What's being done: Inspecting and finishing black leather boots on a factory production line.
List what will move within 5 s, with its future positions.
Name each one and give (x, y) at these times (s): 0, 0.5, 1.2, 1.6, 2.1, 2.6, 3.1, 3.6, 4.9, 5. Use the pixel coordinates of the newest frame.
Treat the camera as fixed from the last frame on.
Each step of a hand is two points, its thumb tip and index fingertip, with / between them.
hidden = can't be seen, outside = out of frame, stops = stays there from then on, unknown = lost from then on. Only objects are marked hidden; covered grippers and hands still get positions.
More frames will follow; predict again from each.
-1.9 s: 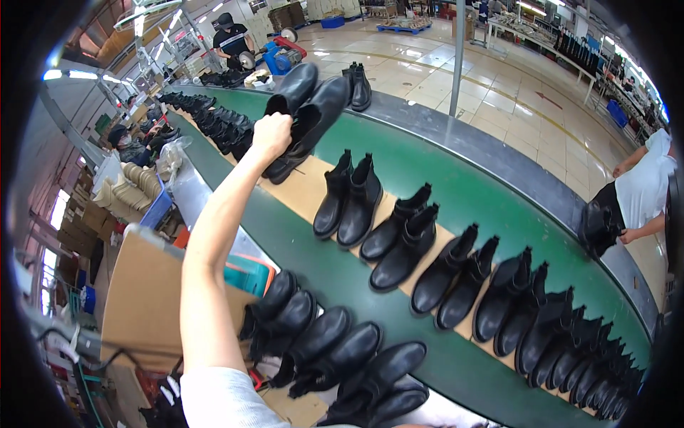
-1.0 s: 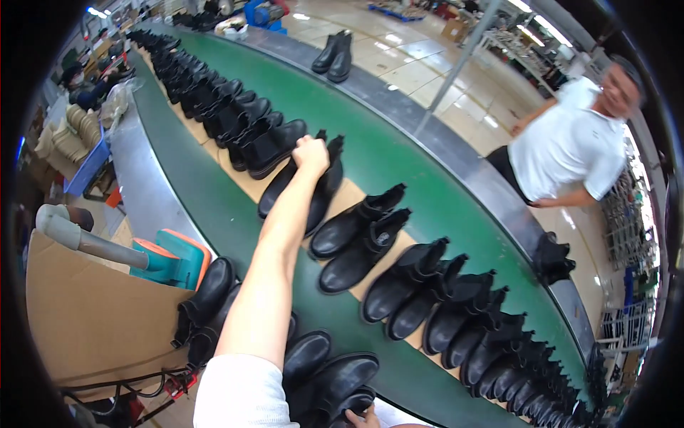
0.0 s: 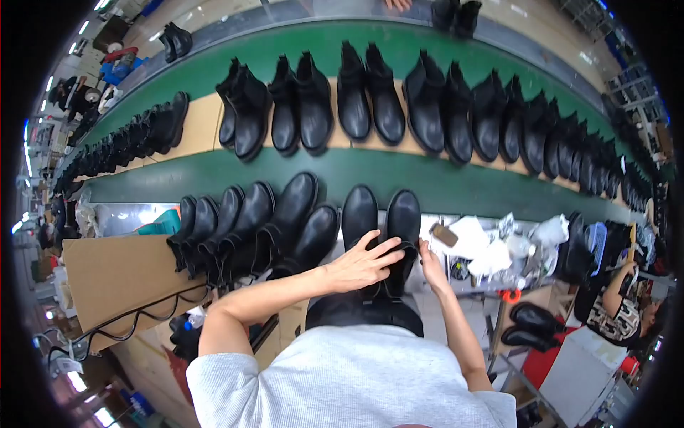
black leather ankle boot: (360, 227) (375, 236) (353, 216) (365, 213) (345, 282) stops
black leather ankle boot: (401, 235) (408, 236) (394, 221) (413, 211) (399, 235) (393, 241) (376, 255) (391, 259) stops
left hand: (379, 275)/(383, 268) (323, 220)/(351, 227) (340, 215)/(368, 212) (346, 209)/(351, 200) (378, 182)/(371, 159) (361, 194)/(371, 175) (348, 220)/(353, 203) (365, 219)/(374, 202) (368, 197)/(365, 197) (362, 194)/(362, 194)
right hand: (426, 240)/(418, 236) (421, 227)/(411, 228) (430, 210)/(422, 204) (442, 204)/(433, 195) (424, 216)/(425, 203) (412, 226)/(413, 210) (397, 243)/(400, 228) (410, 245)/(410, 233) stops

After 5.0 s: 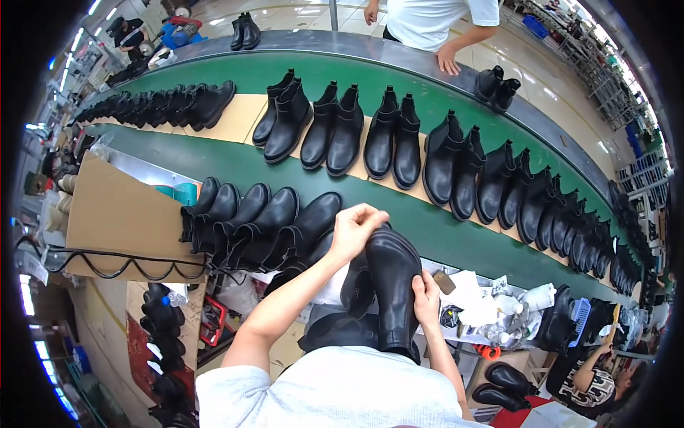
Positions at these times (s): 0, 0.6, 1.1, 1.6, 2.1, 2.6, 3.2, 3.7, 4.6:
black leather ankle boot: (394, 286) (381, 291) (379, 297) (397, 273) stops
small brown cleaning block: (444, 282) (444, 282) (444, 282) (444, 282) (436, 281) (414, 233) (436, 265) (436, 283) (438, 277)
left hand: (380, 219)/(379, 220) (355, 244)/(361, 238) (360, 242)/(368, 243) (342, 260)/(339, 256) (400, 287)/(402, 267) (386, 294)/(396, 278) (386, 298)/(398, 275) (407, 185)/(387, 151) (395, 181)/(370, 150)
right hand: (414, 277)/(410, 269) (402, 280)/(404, 270) (403, 288)/(405, 282) (415, 289)/(425, 277) (431, 289)/(438, 280) (413, 229)/(418, 227) (434, 252)/(441, 250) (436, 278)/(440, 276) (431, 281)/(443, 276)

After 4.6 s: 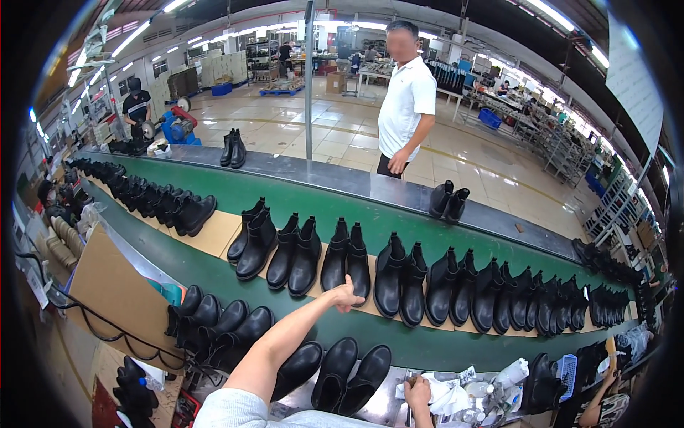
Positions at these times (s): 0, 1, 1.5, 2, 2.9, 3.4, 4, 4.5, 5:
left hand: (364, 301)/(343, 275) (369, 376)/(371, 356) (375, 380)/(368, 366) (373, 379)/(367, 364) (369, 376)/(361, 362) unknown
right hand: (405, 385)/(417, 379) (410, 286)/(435, 257) (374, 358)/(386, 342) (372, 357)/(392, 342) (447, 364)/(463, 349) (381, 401)/(399, 382) (390, 385)/(377, 403) (386, 388)/(378, 403) (545, 274)/(564, 264)

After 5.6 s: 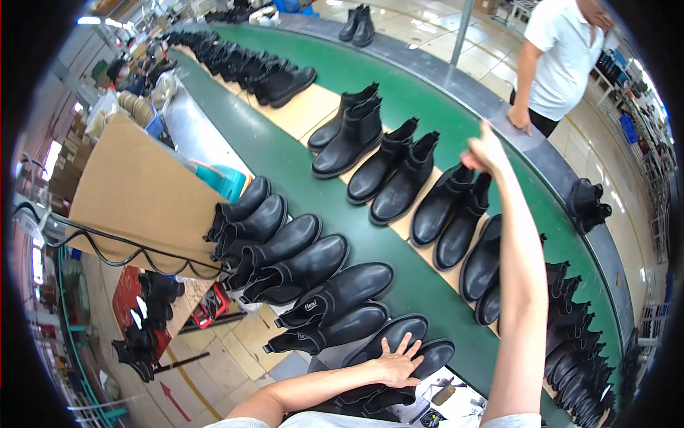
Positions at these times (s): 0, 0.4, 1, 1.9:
left hand: (414, 383)/(415, 357) (418, 376)/(424, 352) (412, 367)/(412, 343) (382, 344)/(370, 326)
right hand: (467, 144)/(479, 120) (280, 407)/(231, 411) (416, 403)/(427, 389) (420, 369)/(418, 360)

